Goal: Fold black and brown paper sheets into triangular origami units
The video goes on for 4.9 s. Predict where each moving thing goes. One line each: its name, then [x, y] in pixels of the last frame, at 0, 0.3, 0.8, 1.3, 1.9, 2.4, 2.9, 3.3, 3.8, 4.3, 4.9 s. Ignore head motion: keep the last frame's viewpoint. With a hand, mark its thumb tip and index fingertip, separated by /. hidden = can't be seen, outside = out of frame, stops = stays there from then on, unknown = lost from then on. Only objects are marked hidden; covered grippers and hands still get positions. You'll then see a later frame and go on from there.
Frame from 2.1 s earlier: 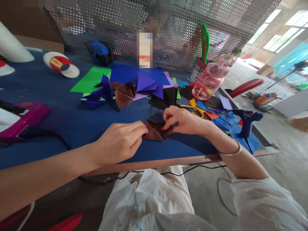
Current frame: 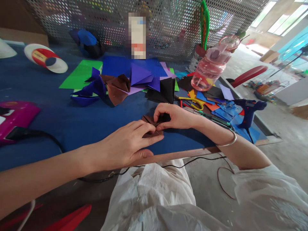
brown origami paper: [151, 125] [153, 124] [154, 127] [153, 127] [152, 128] [142, 99] [145, 100] [143, 100] [147, 98] [145, 100] [148, 100]
left hand: [153, 151]/[164, 138] [151, 148]/[164, 139] [148, 147]/[163, 141] [148, 112]/[145, 108] [152, 130]/[149, 119] [137, 103]/[127, 93] [142, 111]/[133, 87] [140, 107]/[128, 91] [139, 103]/[139, 97] [142, 108]/[135, 103] [144, 109]/[133, 100]
right hand: [155, 130]/[156, 123] [156, 131]/[155, 119] [159, 121]/[157, 118] [156, 111]/[151, 117] [144, 113]/[137, 113] [145, 107]/[149, 98] [151, 103]/[152, 99] [146, 111]/[151, 103] [149, 109]/[153, 98] [149, 111]/[152, 99] [144, 113]/[152, 110]

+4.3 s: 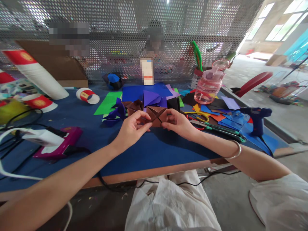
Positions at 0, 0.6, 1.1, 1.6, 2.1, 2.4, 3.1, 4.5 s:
brown origami paper: [157, 117] [159, 117] [157, 123] [152, 125] [151, 131] [154, 121] [160, 122] [152, 123]
left hand: [155, 124]/[149, 120] [156, 125]/[148, 118] [153, 125]/[153, 117] [152, 118]/[149, 122] [155, 124]/[152, 126] unknown
right hand: [161, 126]/[162, 116] [157, 128]/[162, 125] [159, 133]/[161, 129] [154, 138]/[160, 132] [154, 141]/[156, 139] [157, 129]/[159, 130] [157, 130]/[160, 132] [157, 129]/[158, 128]

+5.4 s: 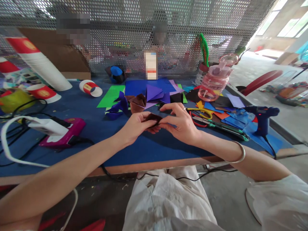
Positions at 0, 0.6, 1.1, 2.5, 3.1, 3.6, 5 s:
brown origami paper: [154, 121] [158, 119] [158, 118] [159, 118] [160, 125] [163, 125] [163, 107]
left hand: [162, 122]/[159, 120] [165, 120]/[162, 123] [159, 120]/[160, 122] [155, 123]/[154, 130] [156, 128]/[157, 134] [157, 129]/[155, 134] [159, 126]/[149, 133]
right hand: [160, 123]/[159, 125] [164, 120]/[162, 122] [162, 124]/[159, 111] [165, 121]/[160, 118] [162, 126]/[162, 131] [162, 128]/[164, 133] [167, 114]/[167, 117]

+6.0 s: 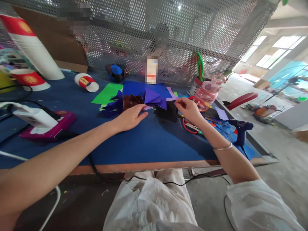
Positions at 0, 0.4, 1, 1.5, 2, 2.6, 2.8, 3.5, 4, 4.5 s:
black origami paper: [164, 114] [164, 114] [175, 105] [176, 110] [158, 115] [153, 116] [153, 116] [152, 133] [153, 134] [154, 134]
left hand: [148, 113]/[148, 108] [150, 113]/[150, 109] [151, 116]/[151, 113] [152, 115]/[151, 113] [154, 119]/[154, 111] [149, 121]/[152, 111] [149, 123]/[153, 110] [148, 138]/[155, 122] [148, 145]/[147, 147] [142, 149]/[156, 146]
right hand: [176, 104]/[175, 105] [175, 106]/[179, 108] [182, 107]/[181, 105] [184, 108]/[179, 99] [167, 117]/[162, 114] [164, 123]/[157, 118] [165, 123]/[156, 122] [162, 135]/[157, 136] [157, 138]/[160, 140] [156, 134]/[162, 138]

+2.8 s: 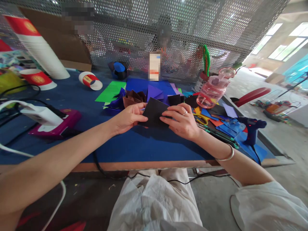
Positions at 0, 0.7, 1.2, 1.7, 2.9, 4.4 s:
black origami paper: [155, 114] [154, 132] [156, 133] [157, 132] [157, 137] [157, 137]
left hand: [152, 121]/[156, 107] [151, 136]/[158, 120] [151, 144]/[149, 145] [145, 148]/[159, 144] [149, 161]/[156, 155] [159, 171]/[163, 152]
right hand: [168, 121]/[160, 120] [165, 134]/[161, 135] [160, 136]/[163, 138] [160, 132]/[166, 136] stops

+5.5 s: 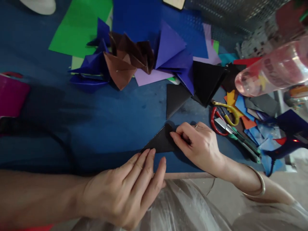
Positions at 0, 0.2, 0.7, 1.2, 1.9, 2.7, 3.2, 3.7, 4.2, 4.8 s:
black origami paper: [163, 141] [167, 135] [168, 131] [169, 131] [174, 134] [177, 138] [172, 136] [170, 136] [169, 138] [169, 139]
left hand: [159, 182]/[165, 164] [162, 164]/[167, 152] [167, 166]/[172, 147] [167, 167]/[172, 147] [168, 166]/[173, 145] [169, 167]/[175, 146] [168, 170]/[170, 149] [160, 171]/[166, 152] [153, 167]/[158, 152] [143, 166]/[152, 157]
right hand: [174, 132]/[180, 138] [174, 131]/[180, 137] [175, 130]/[179, 136] [175, 130]/[179, 135] [178, 141]/[184, 121] [201, 144]/[193, 133] [179, 162]/[177, 158] [186, 163]/[180, 158] [191, 160]/[183, 154] [188, 159]/[185, 155]

